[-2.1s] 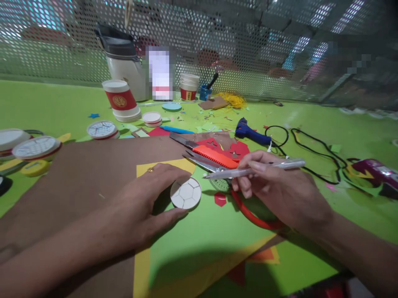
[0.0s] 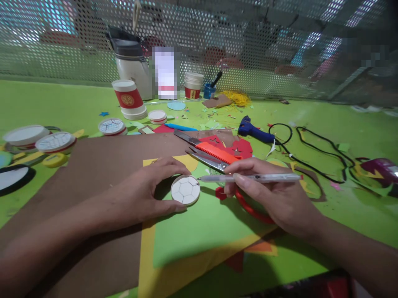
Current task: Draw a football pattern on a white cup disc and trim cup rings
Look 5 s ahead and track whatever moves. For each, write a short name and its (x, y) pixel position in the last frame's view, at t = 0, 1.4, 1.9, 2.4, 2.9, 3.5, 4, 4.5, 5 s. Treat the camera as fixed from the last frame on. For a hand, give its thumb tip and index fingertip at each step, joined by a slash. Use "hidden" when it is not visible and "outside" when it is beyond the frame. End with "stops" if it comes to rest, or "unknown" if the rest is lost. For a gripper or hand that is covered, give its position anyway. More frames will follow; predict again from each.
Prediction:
white cup disc with football pattern: (185, 190) (185, 189) (185, 190) (184, 189) (183, 186) (184, 185) (181, 181) (175, 178) (174, 179)
silver pen: (249, 178) (243, 181) (257, 183) (249, 176) (243, 176) (234, 174) (233, 165) (211, 179) (207, 177)
left hand: (187, 203)/(191, 178) (185, 203)/(189, 178) (186, 203)/(189, 177) (182, 202)/(190, 178) (179, 198)/(190, 171) (187, 198)/(189, 160) (187, 192)/(189, 158) (181, 190)/(187, 158) (178, 192)/(188, 157)
right hand: (232, 179)/(227, 179) (231, 181)/(220, 169) (238, 183)/(230, 183) (235, 177)/(226, 171) (232, 176)/(220, 171) (229, 175)/(216, 167) (228, 170)/(214, 156) (218, 177)/(192, 170) (246, 157)/(230, 153)

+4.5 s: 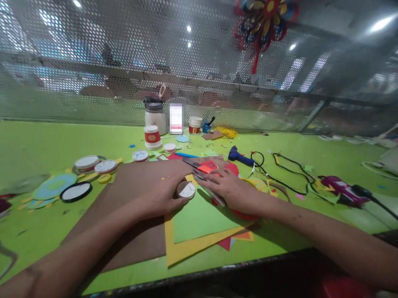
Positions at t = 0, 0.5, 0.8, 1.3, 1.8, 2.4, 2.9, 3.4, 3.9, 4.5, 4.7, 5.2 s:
white cup disc with football pattern: (186, 190) (186, 190) (185, 189) (184, 189) (184, 190) (186, 190) (182, 180) (185, 185) (187, 189) stops
scissors with red and yellow handles: (204, 176) (204, 176) (204, 176) (204, 176) (204, 176) (204, 176) (204, 176) (226, 182) (227, 176) stops
left hand: (191, 197)/(194, 176) (189, 198)/(194, 175) (192, 192)/(193, 179) (183, 196)/(187, 179) (182, 198)/(188, 185) (186, 197)/(191, 185) (190, 185)/(187, 173) unknown
right hand: (215, 189)/(197, 184) (232, 174)/(222, 172) (232, 172)/(229, 164) (223, 133)/(222, 127) (209, 125)/(210, 121) (201, 148)/(200, 143) (218, 188)/(221, 188) (225, 200)/(224, 193) (227, 194)/(226, 184) (223, 197)/(221, 186) (231, 190)/(232, 187) (227, 194)/(226, 203)

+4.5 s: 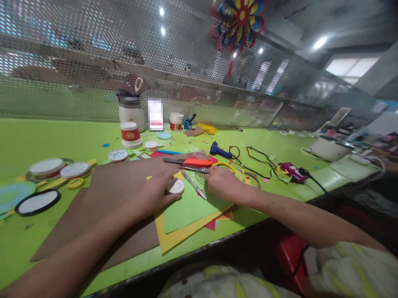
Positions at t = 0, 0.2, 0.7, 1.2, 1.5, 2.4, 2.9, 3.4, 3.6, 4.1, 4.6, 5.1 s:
clear plastic protractor: (202, 179) (204, 180) (201, 178) (186, 186) (172, 184) (169, 183) (172, 189) (175, 187) (175, 190) (175, 187) stops
left hand: (179, 194)/(178, 174) (180, 193)/(178, 173) (179, 195)/(176, 172) (179, 195)/(180, 170) (166, 188)/(175, 169) (173, 194)/(175, 165) (174, 198)/(177, 171) unknown
right hand: (207, 189)/(205, 180) (214, 182)/(214, 179) (210, 186)/(210, 194) (201, 184)/(193, 181) (184, 187)/(175, 185) (184, 191)/(173, 187) (191, 182)/(186, 175) (187, 189)/(175, 173) (181, 203)/(173, 175) (175, 201)/(173, 178) (177, 197)/(177, 183) (181, 193)/(180, 185)

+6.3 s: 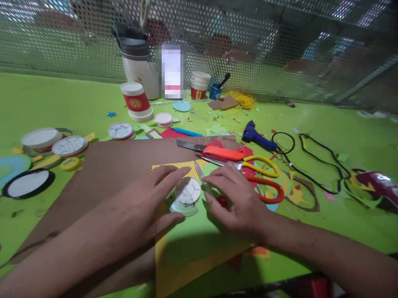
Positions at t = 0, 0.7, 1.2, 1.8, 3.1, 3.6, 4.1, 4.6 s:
clear plastic protractor: (183, 203) (182, 201) (184, 202) (184, 202) (182, 201) (175, 204) stops
right hand: (208, 195)/(200, 185) (213, 198)/(194, 175) (198, 204)/(184, 178) (196, 199)/(186, 179) (196, 201)/(187, 179) (202, 196)/(185, 180) (185, 203)/(183, 179) (189, 200)/(187, 186)

